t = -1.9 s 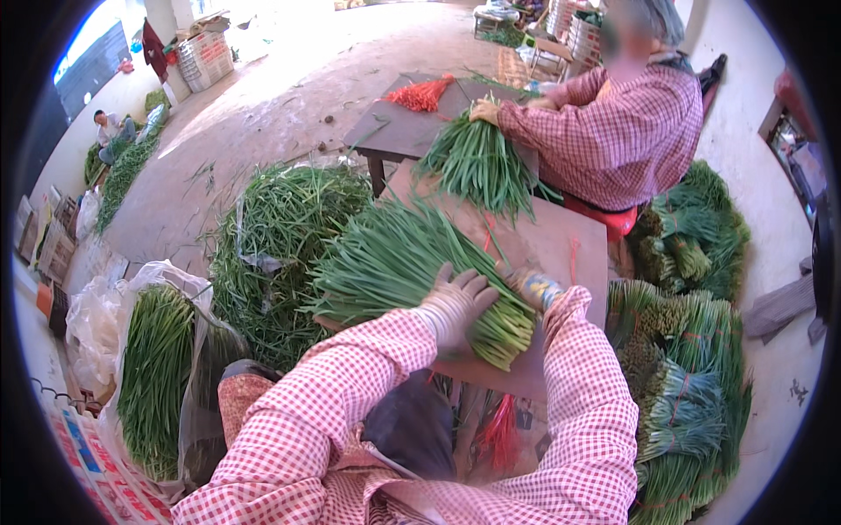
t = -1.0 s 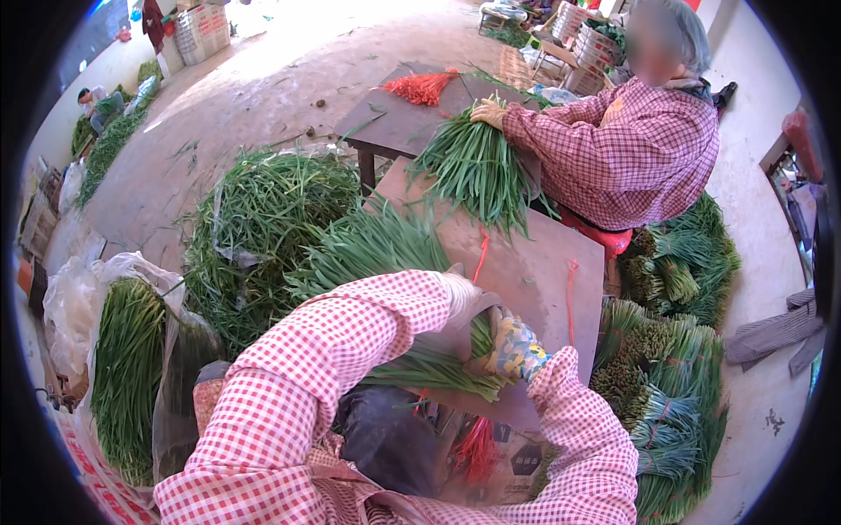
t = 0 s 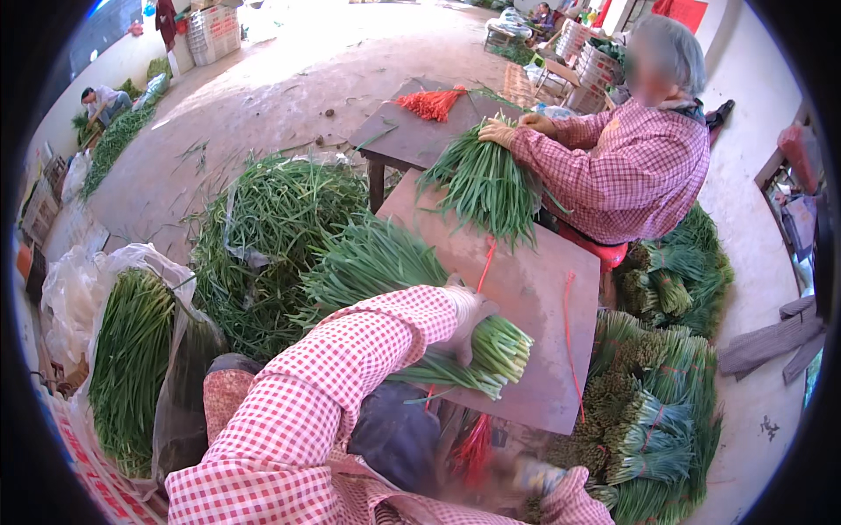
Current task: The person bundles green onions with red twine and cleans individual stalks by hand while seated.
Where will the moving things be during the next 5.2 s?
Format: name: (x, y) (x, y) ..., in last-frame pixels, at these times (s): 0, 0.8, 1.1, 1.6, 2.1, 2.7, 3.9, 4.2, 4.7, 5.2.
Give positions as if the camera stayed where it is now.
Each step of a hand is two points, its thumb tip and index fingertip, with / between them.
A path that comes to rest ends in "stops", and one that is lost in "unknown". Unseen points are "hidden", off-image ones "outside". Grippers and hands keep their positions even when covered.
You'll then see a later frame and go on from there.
bundle of green onions: (401, 282) (405, 295) (413, 295) (415, 296) (416, 294) (407, 285) (414, 301) stops
red twine strand: (486, 266) (486, 266) (486, 266) (488, 274) (522, 286) (483, 368) (480, 364) (477, 360) (482, 356) (473, 363)
left hand: (460, 362)/(490, 312) (461, 367)/(489, 306) (461, 365)/(481, 304) (460, 369)/(481, 310) (460, 362)/(478, 301) (462, 340)/(483, 300) (451, 362)/(481, 299) (454, 363)/(484, 301) (456, 361)/(487, 300) (457, 370)/(483, 303)
right hand: (509, 459)/(502, 440) (483, 274)/(494, 272) (520, 267)/(525, 274) (480, 244)/(501, 241) (537, 251)/(537, 256) (460, 360)/(463, 344) (433, 412)/(431, 393) (426, 392)/(425, 382) (435, 393)/(436, 387) (485, 354)/(485, 349)

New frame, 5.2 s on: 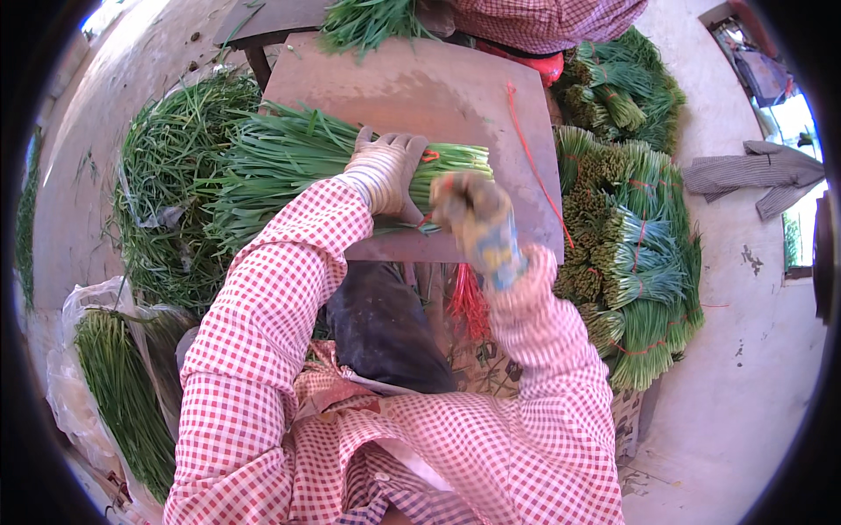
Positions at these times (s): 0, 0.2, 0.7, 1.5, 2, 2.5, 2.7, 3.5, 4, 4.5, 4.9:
bundle of green onions: (335, 164) (331, 156) (327, 158) (325, 157) (324, 156) (348, 180) (333, 180) (350, 173) (389, 182) (384, 166) (392, 173)
red twine strand: (428, 217) (438, 205) (439, 201) (436, 198) (424, 186) (420, 182) (414, 193) (420, 215) (427, 195) (407, 213) (395, 228)
right hand: (440, 197)/(438, 192) (448, 167)/(458, 139) (437, 168)/(441, 132) (428, 149)/(429, 151) (467, 147)/(454, 153) (455, 139)/(449, 142) (440, 134)/(433, 140) (409, 288)/(409, 291) (460, 139)/(452, 139) (409, 199)/(421, 203) (410, 209)/(427, 208)

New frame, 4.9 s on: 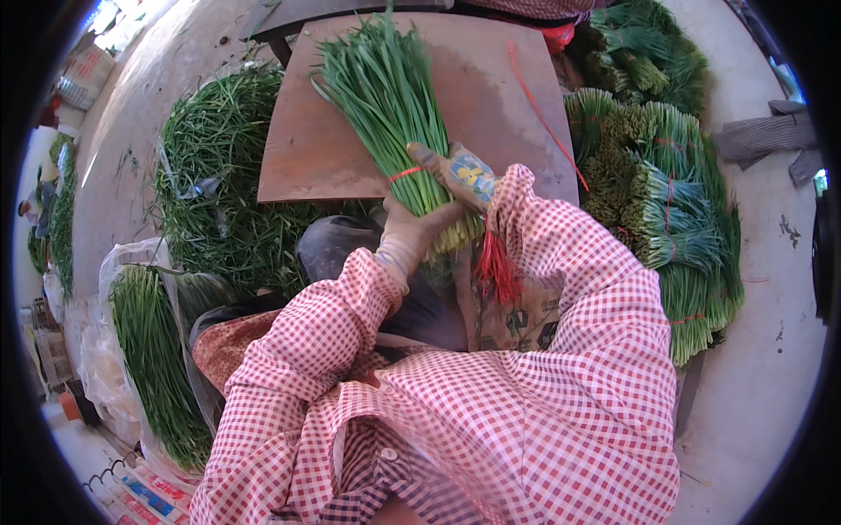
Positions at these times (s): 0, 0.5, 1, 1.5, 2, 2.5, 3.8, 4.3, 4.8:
bundle of green onions: (397, 125) (408, 28) (316, 24) (292, 130) (335, 141) (338, 143) stops
red twine strand: (403, 175) (381, 160) (390, 140) (399, 122) (406, 147) (404, 172) (415, 188) (405, 159) (407, 160)
left hand: (449, 212)/(405, 193) (408, 172)/(404, 142) (387, 103)/(413, 95) (427, 152)/(412, 55) (405, 163)/(402, 91) (401, 159)/(405, 97) (409, 180)/(415, 111) (378, 185)/(368, 104) (376, 186)/(376, 99)
right hand: (411, 151)/(437, 158) (401, 180)/(413, 116) (388, 119)/(398, 74) (416, 129)/(406, 96) (415, 160)/(405, 174) (410, 205)/(404, 209) (438, 129)/(435, 119) (437, 126)/(437, 115) (465, 110)/(470, 102)

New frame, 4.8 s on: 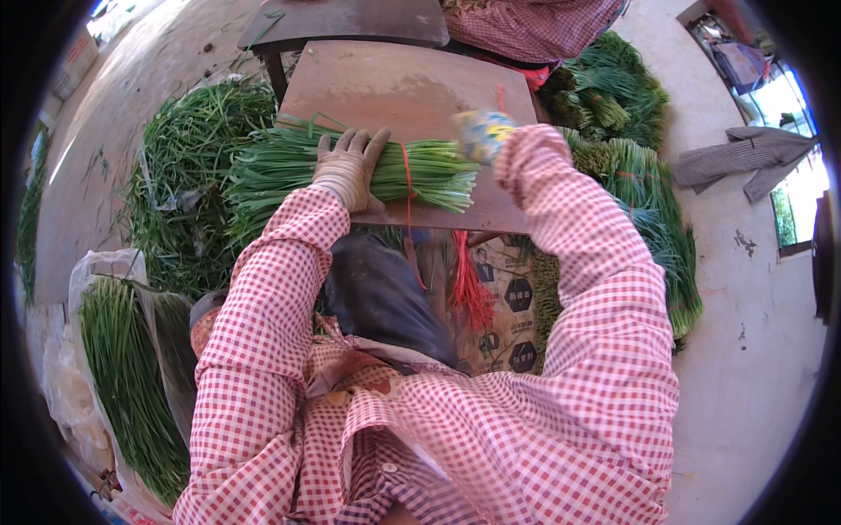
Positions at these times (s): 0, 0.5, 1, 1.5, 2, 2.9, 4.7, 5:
bundle of green onions: (342, 173) (339, 170) (392, 162) (414, 254) (705, 263) hidden hidden hidden
red twine strand: hidden hidden hidden hidden hidden hidden (414, 148) (379, 152)
left hand: (377, 213)/(384, 129) (367, 205)/(378, 136) (393, 257)/(396, 211) (450, 312)/(469, 287) (565, 272)/(568, 249) (484, 225)/(525, 198) (199, 238)/(181, 220) (262, 324)/(241, 293)
right hand: (463, 147)/(466, 139) (448, 108)/(461, 52) (444, 208)/(443, 156) (450, 351)/(485, 260) (700, 310)/(724, 274) (452, 371)/(452, 371) (409, 89)/(409, 73) (369, 137)/(379, 102)

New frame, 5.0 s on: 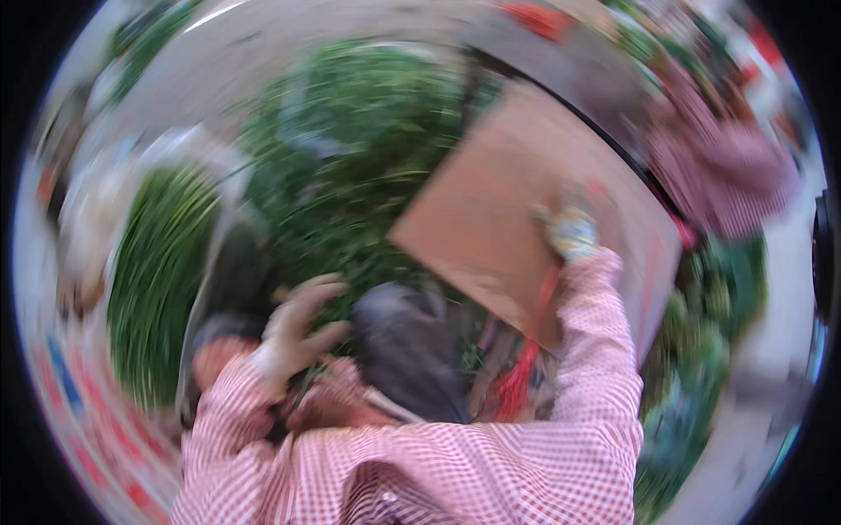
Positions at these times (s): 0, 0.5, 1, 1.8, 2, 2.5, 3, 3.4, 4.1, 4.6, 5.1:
loose bunch of green onions: hidden (154, 259) (184, 216) (187, 217) (185, 223) (174, 217) (176, 218) (189, 209) (191, 232) (211, 264) (198, 258)
left hand: (346, 332)/(346, 291) (276, 310)/(260, 275) (202, 246)/(174, 199) (171, 237)/(168, 206) (163, 231)/(158, 198) (167, 229)/(167, 202) (178, 250)/(159, 189) (220, 231)/(196, 166) (219, 229)/(207, 196) (223, 228)/(216, 192) (215, 198)/(215, 160)
right hand: (542, 225)/(568, 198) (373, 207)/(377, 173) (264, 191)/(272, 175) (264, 189)/(266, 182) (293, 163)/(303, 152) (188, 183)/(211, 163) (225, 177)/(228, 164) (235, 155)/(220, 163) (224, 199)/(236, 169) (235, 210)/(241, 195) (221, 244)/(225, 224)

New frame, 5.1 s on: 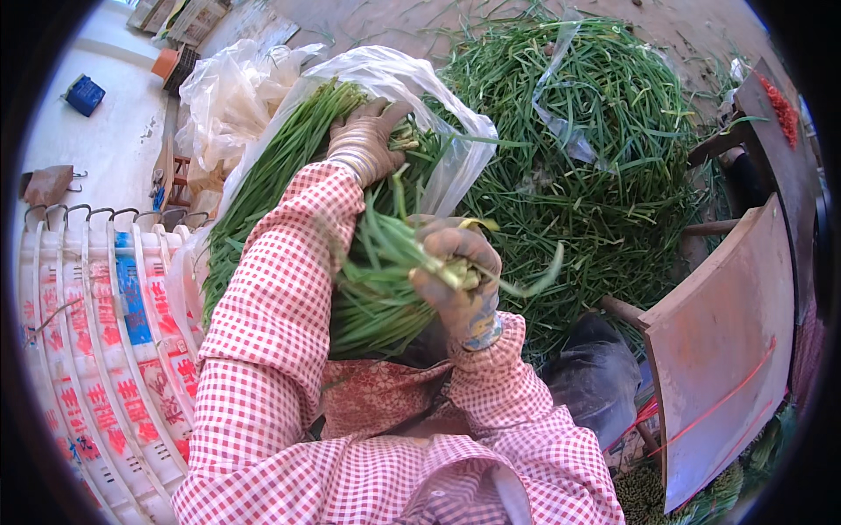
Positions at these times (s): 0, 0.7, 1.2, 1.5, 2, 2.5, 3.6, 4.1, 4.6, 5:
loose bunch of green onions: (388, 282) (393, 321) (417, 421) (650, 288) (642, 401) (469, 404) (794, 260) (721, 324) (804, 269) (747, 211)
left hand: (395, 156)/(403, 105) (443, 273)/(432, 212) (368, 258)/(393, 195) (359, 231)/(385, 191) (546, 384)/(680, 370) (348, 340)/(463, 278) (775, 329)/(787, 243) (596, 341)/(612, 238) (517, 303)/(519, 271) (630, 347)/(677, 259)
right hand: (418, 253)/(434, 230) (441, 244)/(451, 214) (609, 449)/(623, 397) (796, 274)/(799, 253) (608, 402)/(620, 403) outside/(365, 524) (758, 288)/(789, 227) unknown

